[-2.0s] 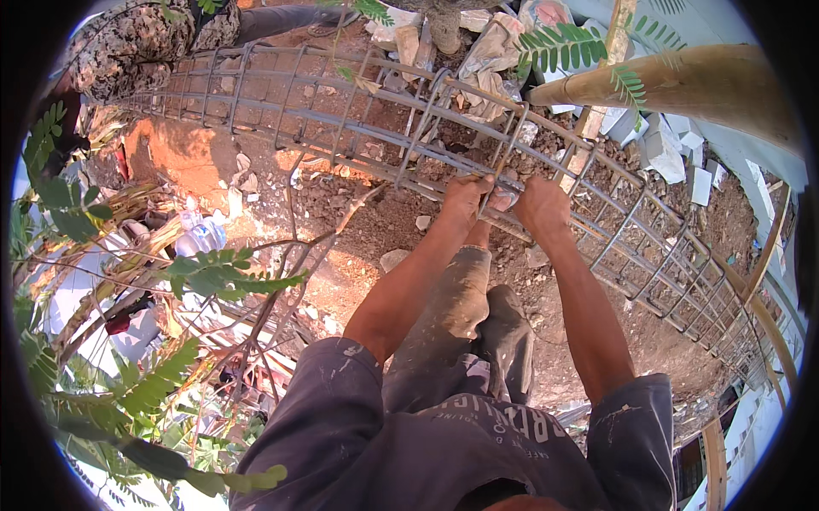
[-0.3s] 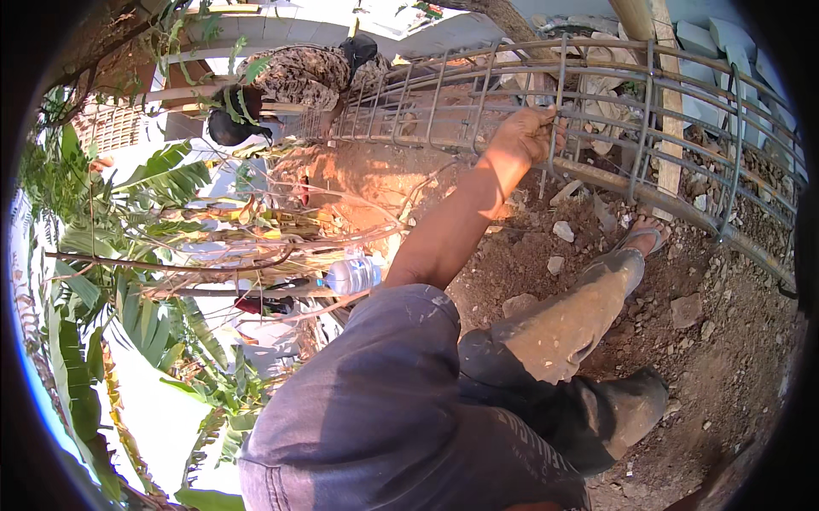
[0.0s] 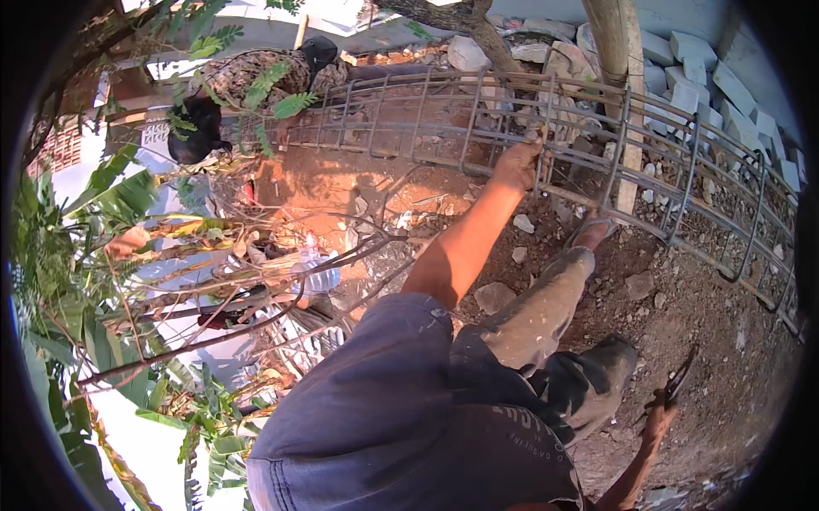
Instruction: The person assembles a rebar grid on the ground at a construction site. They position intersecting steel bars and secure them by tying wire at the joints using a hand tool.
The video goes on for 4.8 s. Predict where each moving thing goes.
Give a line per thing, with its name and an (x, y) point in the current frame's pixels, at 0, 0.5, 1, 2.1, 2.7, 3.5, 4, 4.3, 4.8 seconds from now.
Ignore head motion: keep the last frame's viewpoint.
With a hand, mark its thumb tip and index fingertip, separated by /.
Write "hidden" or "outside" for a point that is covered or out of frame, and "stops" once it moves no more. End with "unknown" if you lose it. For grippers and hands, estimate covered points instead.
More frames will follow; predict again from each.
steel tying pincers: (678, 379) (604, 159) (592, 157) (595, 203) (605, 126) (614, 132) (603, 163) (598, 151) (620, 161)
left hand: (543, 136)/(544, 140) (564, 157)/(567, 158) (566, 162)/(569, 161) (578, 151)/(601, 163) (594, 124)/(599, 124) (601, 128)/(604, 129) (580, 136)/(601, 145) (595, 136)/(607, 143) (609, 144)/(615, 157)
right hand: (666, 390)/(665, 388) (641, 190)/(615, 151) (636, 168)/(605, 150) (575, 182)/(590, 206) (631, 110)/(633, 104) (655, 151)/(641, 113) (616, 178)/(631, 198) (653, 188)/(643, 139) (645, 183)/(642, 175)

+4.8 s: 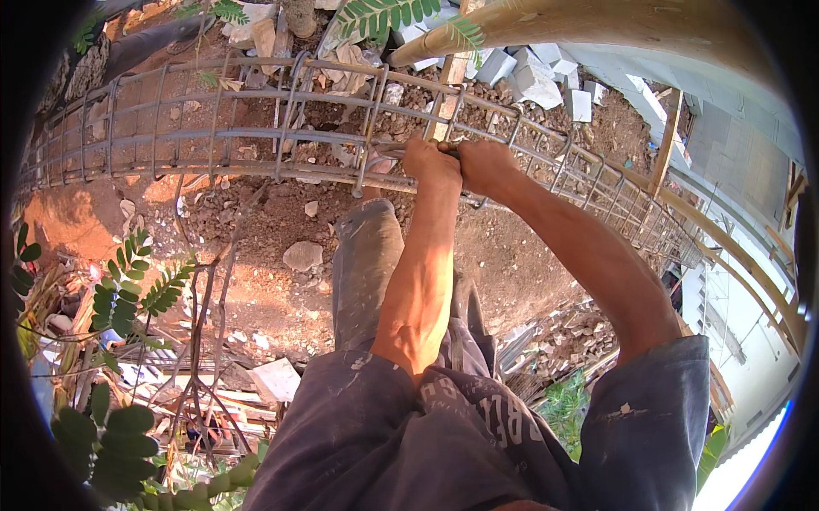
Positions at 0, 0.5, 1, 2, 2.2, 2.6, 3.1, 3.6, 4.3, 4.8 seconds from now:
steel tying pincers: (433, 149) (446, 280) (404, 314) (503, 406) (501, 405) (499, 396) (512, 410) (576, 391) (613, 292) (621, 269)
thin tie wire: hidden hidden hidden (559, 403) (563, 391) (571, 387) (597, 402) (638, 384) (657, 336) (662, 298)
left hand: (419, 129)/(425, 142) (470, 243)/(455, 243) (490, 329)/(480, 328) (565, 400)/(556, 400) (569, 389)/(559, 393) (576, 385)/(567, 388) (601, 404)/(592, 401) (643, 384)/(636, 381) (661, 332)/(657, 333) (668, 291)/(663, 290)
right hand: (460, 174)/(455, 163) (457, 299)/(454, 311) (447, 349)/(431, 346) (530, 425)/(526, 424) (534, 428)/(528, 427) (539, 424)/(534, 422) (551, 440)/(548, 440) (612, 414)/(605, 414) (635, 311)/(632, 311) (661, 305)/(656, 303)

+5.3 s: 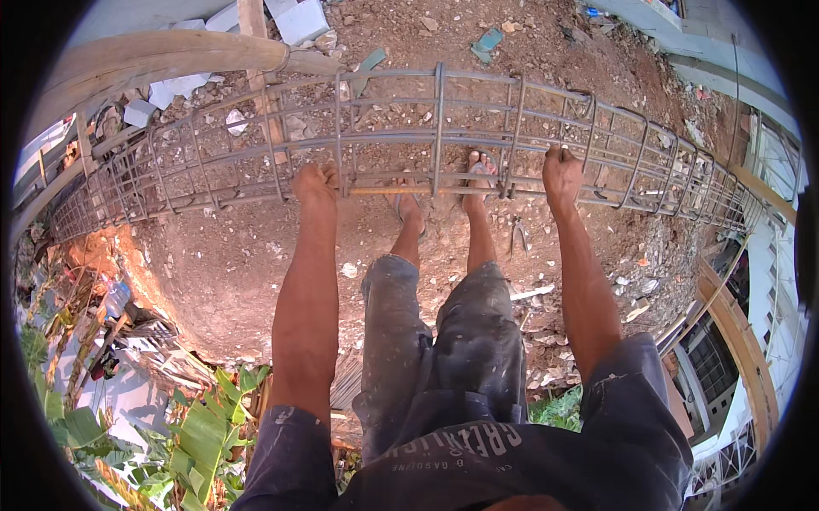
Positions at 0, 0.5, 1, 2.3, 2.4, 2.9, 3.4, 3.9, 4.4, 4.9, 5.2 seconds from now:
thin tie wire: (561, 143) hidden hidden hidden hidden hidden hidden hidden hidden (533, 207) (511, 221)
long steel rebar rod: (442, 138) (451, 141) (461, 146) (482, 127) (493, 114) (465, 140) (456, 146) (457, 154) (401, 149) stops
left hand: (320, 162)/(322, 158) (321, 151)/(324, 141) (297, 155)/(299, 142) (314, 130)/(308, 120) (322, 132)/(314, 123) (329, 145)/(319, 139) (310, 154)/(301, 146) (312, 161)/(311, 154) (331, 166)/(332, 153) (344, 160)/(343, 143) (382, 169)/(385, 156)
right hand: (548, 153)/(548, 153) (536, 155)/(535, 150) (538, 169)/(540, 165) (553, 131)/(562, 123) (547, 142)/(555, 134) (533, 162)/(538, 155) (536, 156)/(543, 151) (535, 164)/(544, 164) (539, 170)/(540, 168) (539, 219)/(537, 225) (485, 282)/(483, 282)

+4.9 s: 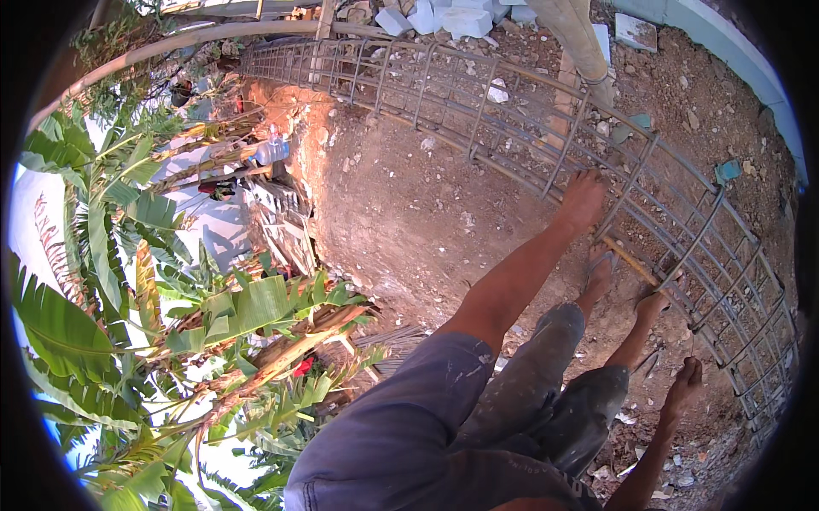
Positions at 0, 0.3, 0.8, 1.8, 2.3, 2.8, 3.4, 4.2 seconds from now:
thin tie wire: (692, 347) (677, 348) (641, 348) (643, 345) (623, 259) (622, 242) (579, 294) (628, 293)
long steel rebar rod: (642, 224) (642, 224) (642, 224) (646, 231) (635, 224) (640, 218) (639, 225) (636, 205)
left hand: (596, 200)/(604, 185) (634, 237)/(644, 229) (592, 199)/(604, 186) (601, 180)/(592, 179) (614, 209)/(608, 196) (618, 208)/(615, 196) (617, 207)/(614, 193) (617, 208)/(622, 199)
right hand: (691, 361)/(684, 364) (618, 381)/(615, 379) (627, 360)/(628, 356) (630, 353)/(631, 346) (624, 270)/(624, 253) (627, 233)/(625, 222) (619, 226)/(616, 220) (617, 196)/(627, 215)

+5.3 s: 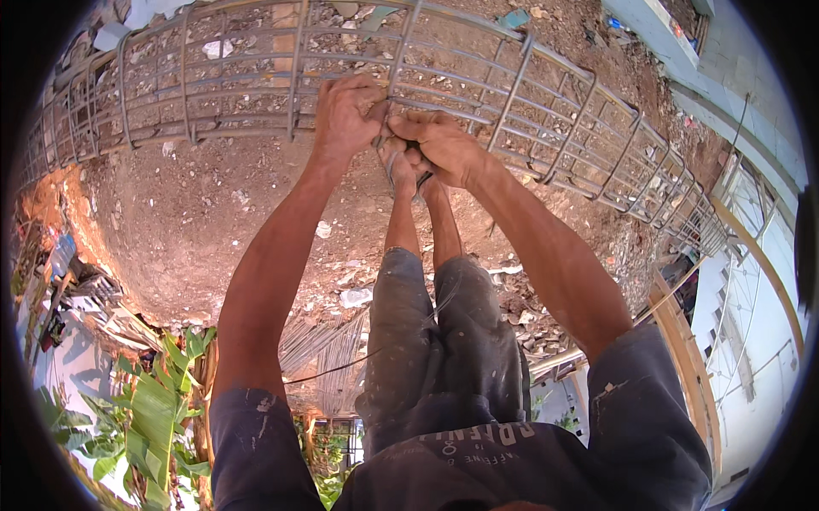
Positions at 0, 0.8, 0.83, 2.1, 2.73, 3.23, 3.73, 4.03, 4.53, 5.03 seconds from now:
steel tying pincers: hidden (491, 207) (489, 204) (579, 220) (527, 48) (510, 37) (497, 50) (484, 56) (487, 16) (491, 100)
thin tie wire: (429, 313) (309, 217) (311, 229) (512, 228) (513, 156) (591, 193) (596, 203) (740, 224) hidden (612, 178)
left hand: (379, 105)/(378, 95) (320, 92)/(314, 89) (319, 91)/(314, 87) (466, 246)/(464, 238) (424, 97)/(427, 84) (425, 87)/(429, 65) (430, 81)/(448, 76) (424, 53)/(446, 47) (434, 21)/(443, 17) (419, 81)/(466, 64)
right hand: (396, 118)/(384, 137) (490, 211)/(505, 212) (491, 211)/(503, 212) (573, 214)/(568, 201) (515, 101)/(488, 59) (513, 77)/(470, 47) (469, 89)/(495, 77) (501, 128)/(490, 64) outside (489, 107)/(515, 142)

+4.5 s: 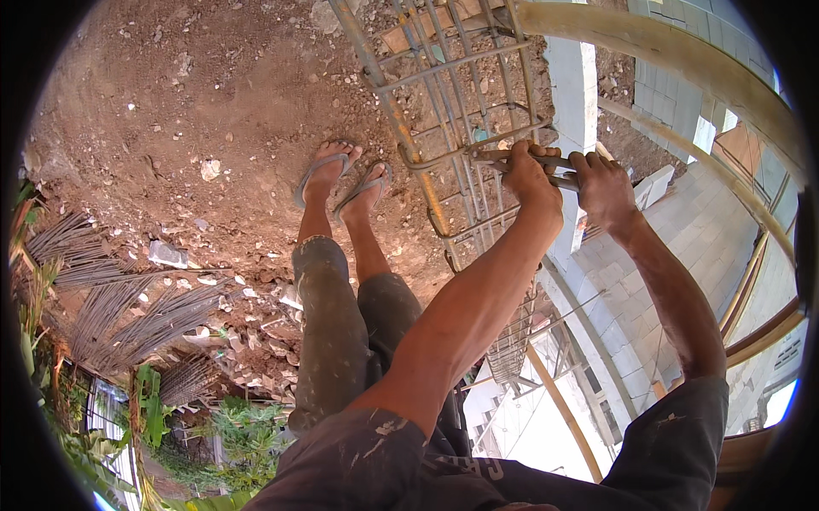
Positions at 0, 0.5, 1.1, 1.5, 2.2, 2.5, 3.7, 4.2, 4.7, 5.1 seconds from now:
steel tying pincers: (537, 165) (502, 216) (518, 177) (518, 202) (488, 213) (474, 218) (462, 254) (493, 264) stops
thin tie wire: (660, 339) (541, 308) (520, 288) (582, 297) (573, 331) (560, 347) (400, 294) (444, 292) (457, 243) (474, 184)
left hand: (522, 141)/(528, 145) (495, 170)/(512, 183) (501, 150)/(505, 160) (503, 154)/(505, 166) (495, 179)/(495, 186) (484, 189)/(482, 201) (399, 272)/(398, 289) (474, 174)/(465, 157) (434, 102)/(435, 95) (464, 106)/(454, 94)
right hand: (576, 174)/(575, 161) (521, 227)/(502, 253) (532, 242)/(553, 189) (530, 228)/(536, 215) (479, 249)/(481, 267) (447, 259)/(452, 282) (449, 278)/(477, 260) (447, 290)/(432, 284) (456, 258)/(452, 236) (472, 198)/(470, 175)

